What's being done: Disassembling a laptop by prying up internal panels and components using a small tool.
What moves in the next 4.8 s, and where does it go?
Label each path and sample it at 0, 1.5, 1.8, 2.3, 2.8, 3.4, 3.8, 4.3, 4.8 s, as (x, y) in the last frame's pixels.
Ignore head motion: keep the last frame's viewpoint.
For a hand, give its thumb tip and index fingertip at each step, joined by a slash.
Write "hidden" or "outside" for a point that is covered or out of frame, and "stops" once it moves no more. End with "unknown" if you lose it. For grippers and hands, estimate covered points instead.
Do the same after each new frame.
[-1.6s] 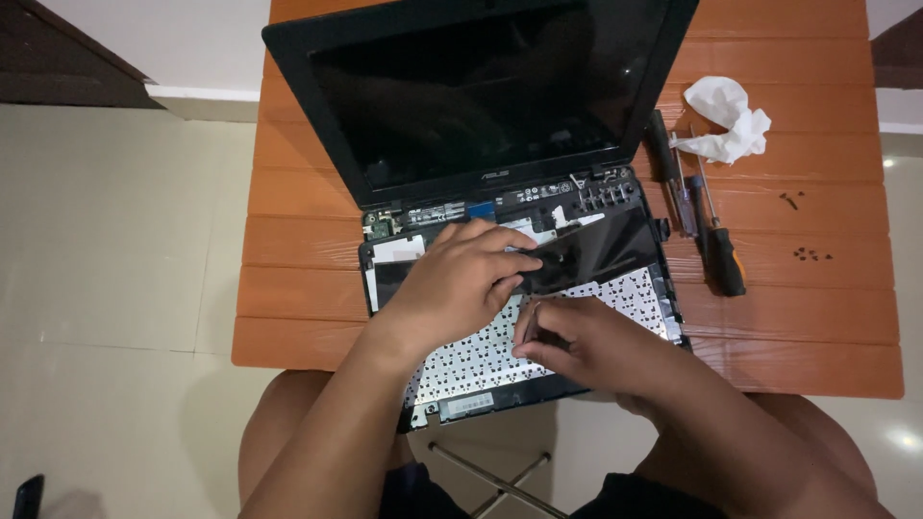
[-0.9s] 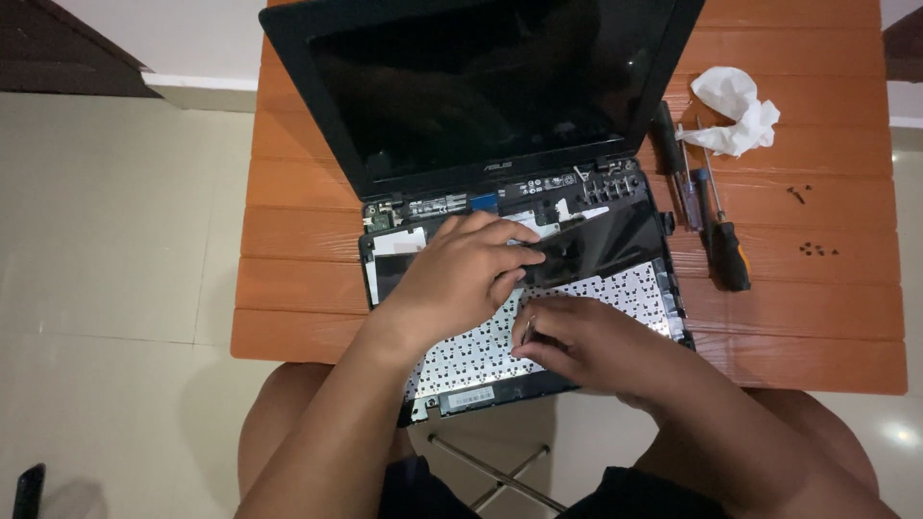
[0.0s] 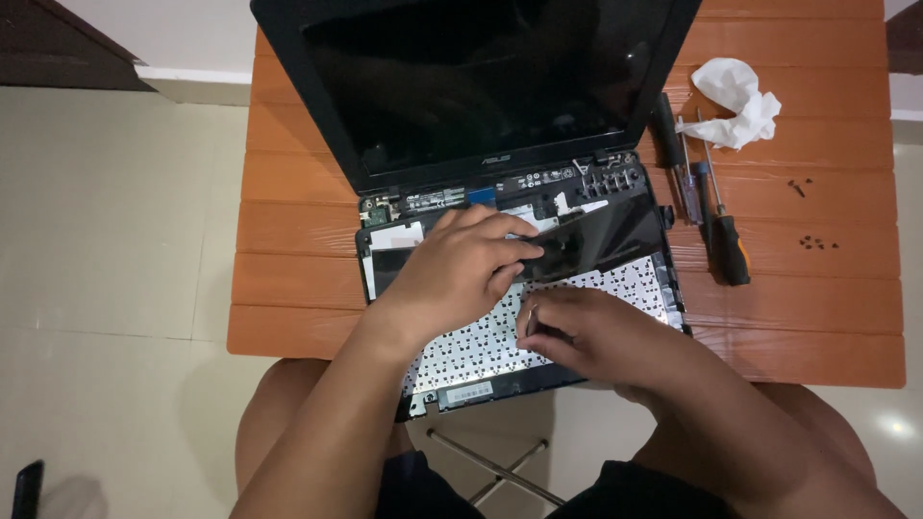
small thin metal pry tool: (532, 320) (535, 314) (549, 299) (547, 313) stops
right hand: (521, 341)/(535, 343) (533, 340)/(537, 341) (534, 328)/(531, 322) (529, 335)/(527, 327) (527, 339)/(523, 330) (525, 332)/(527, 323) (529, 322)/(527, 311) stops

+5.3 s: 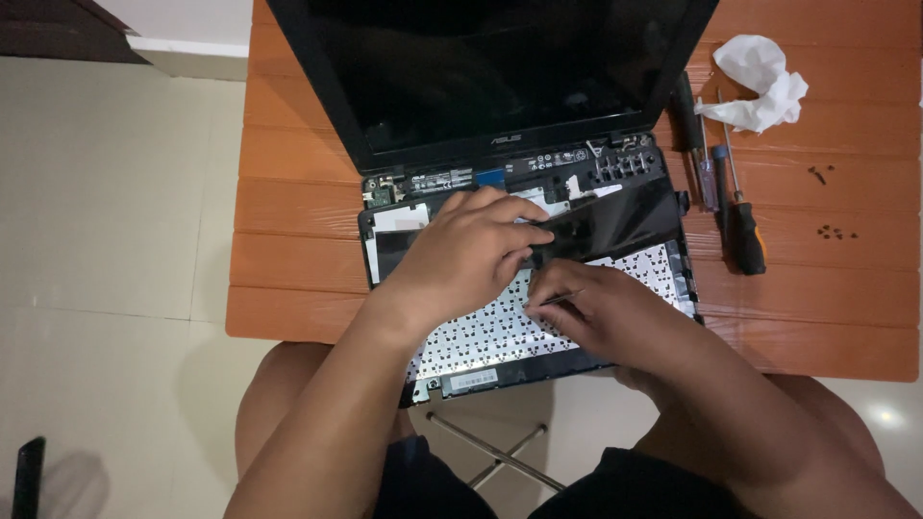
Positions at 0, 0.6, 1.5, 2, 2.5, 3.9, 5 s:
small thin metal pry tool: (554, 298) (557, 285) (560, 275) (552, 293) (554, 301) (552, 292) (549, 289)
right hand: (537, 313)/(529, 304) (530, 304)/(531, 297) (530, 308)/(531, 291) (530, 310)/(524, 297) (540, 318)/(530, 305) (531, 304)/(528, 288) (524, 300)/(523, 289)

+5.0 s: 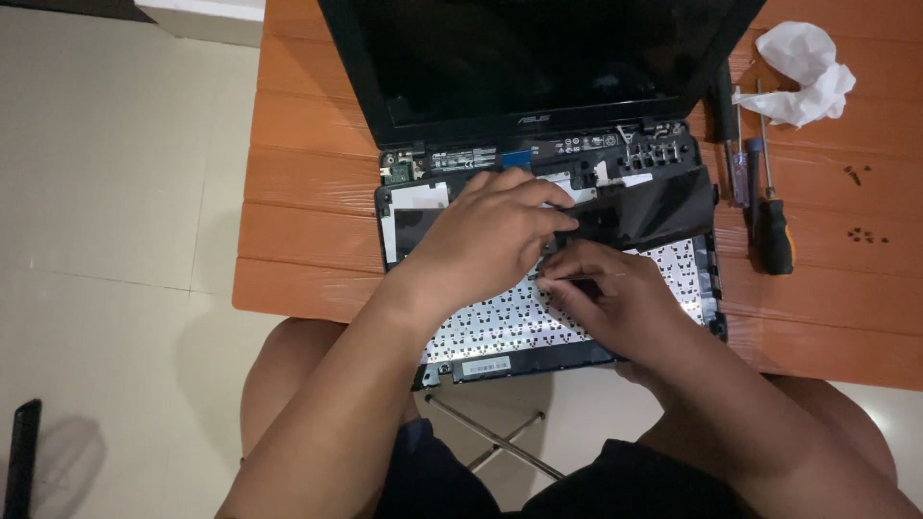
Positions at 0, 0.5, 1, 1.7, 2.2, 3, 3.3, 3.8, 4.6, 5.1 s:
small thin metal pry tool: (573, 277) (588, 272) (586, 273) (587, 279) (581, 286) (569, 292) (577, 280) (569, 292) (560, 305) (561, 304)
right hand: (545, 286)/(545, 276) (555, 285)/(554, 276) (549, 277)/(551, 270) (544, 288)/(547, 276) (544, 299)/(541, 287) (537, 302)/(538, 292) (538, 296)/(538, 288) (540, 310)/(534, 299) (538, 313)/(533, 310) (538, 316)/(533, 313)

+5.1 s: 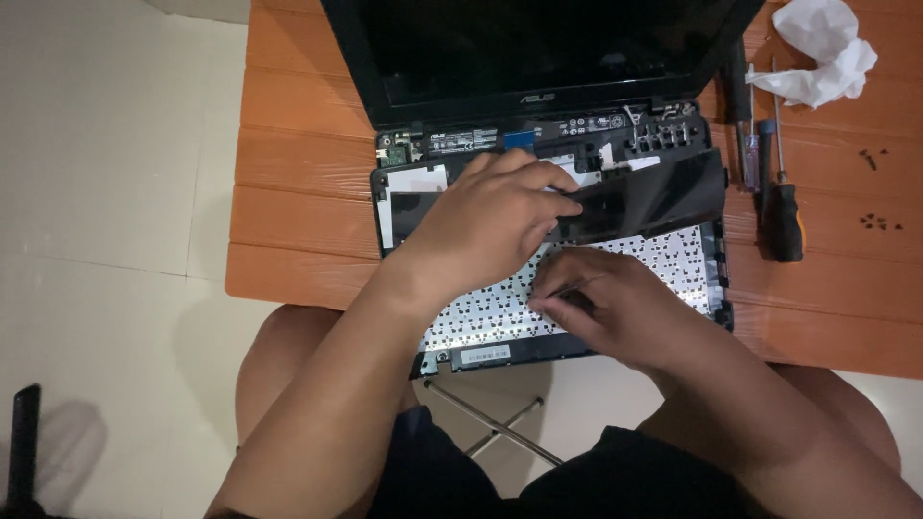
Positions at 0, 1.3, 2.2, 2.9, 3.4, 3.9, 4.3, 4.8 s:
small thin metal pry tool: (564, 291) (563, 296) (565, 291) (567, 292) (567, 289) (572, 285) (572, 289) (594, 278)
right hand: (540, 303)/(535, 300) (535, 301)/(528, 297) (544, 298)/(537, 291) (541, 302)/(535, 296) (542, 302)/(538, 296) (555, 299)/(541, 288) (551, 301)/(540, 289) (567, 296)/(555, 285)

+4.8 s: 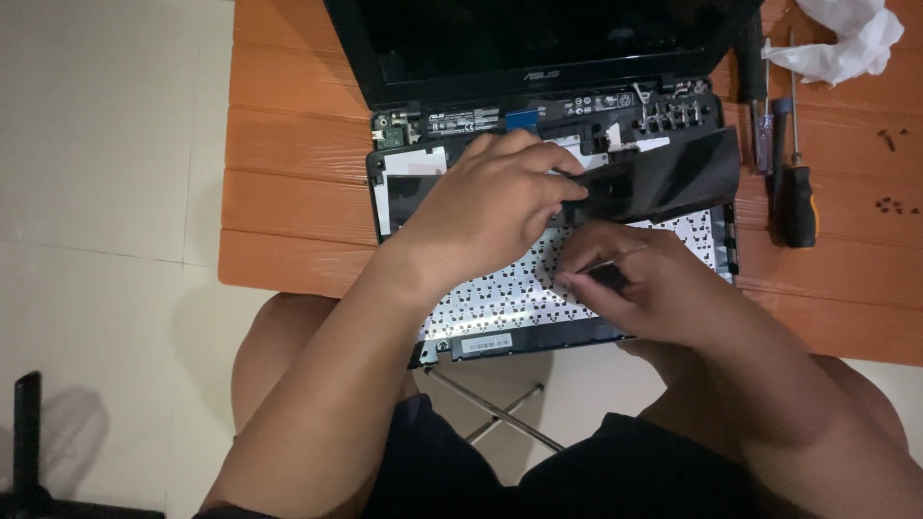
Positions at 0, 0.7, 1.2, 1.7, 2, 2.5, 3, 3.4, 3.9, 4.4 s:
small thin metal pry tool: (600, 264) (590, 275) (600, 268) (593, 276) (593, 271) (593, 264) (582, 275) (578, 276) (579, 282) (571, 288)
right hand: (572, 283)/(559, 272) (567, 290)/(553, 276) (569, 287)/(557, 276) (564, 295)/(553, 285) (560, 291)/(550, 277) (562, 286)/(549, 276) (561, 289)/(549, 279) (560, 290)/(548, 280) (558, 296)/(547, 289) (546, 303)/(542, 298)

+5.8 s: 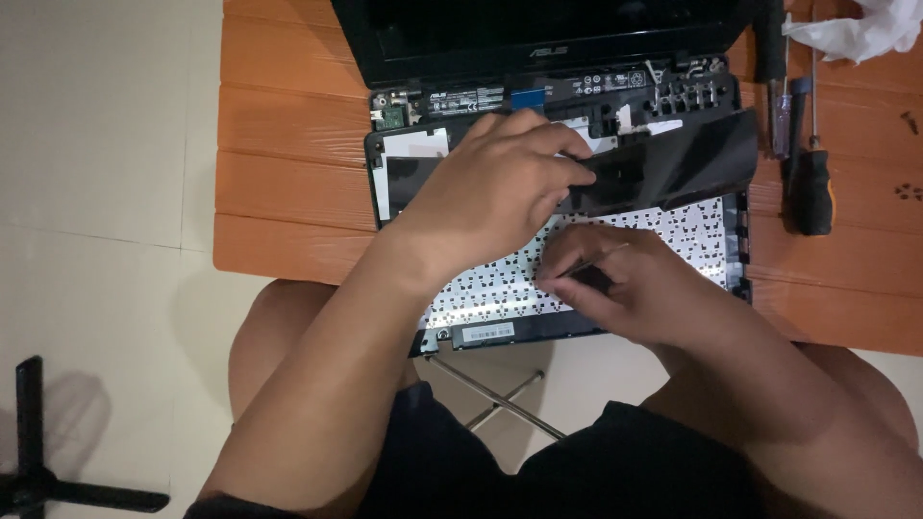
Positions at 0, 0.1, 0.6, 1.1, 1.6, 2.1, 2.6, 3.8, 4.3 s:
small thin metal pry tool: (581, 265) (572, 273) (571, 272) (564, 286) (568, 285) (567, 291) (562, 297) (572, 289) (570, 285)
right hand: (548, 294)/(544, 280) (540, 299)/(539, 287) (541, 300)/(538, 289) (537, 311)/(537, 300) (537, 312)/(540, 298) (538, 317)/(537, 308) (534, 320)/(533, 312) (548, 317)/(543, 309) (546, 315)/(541, 309)

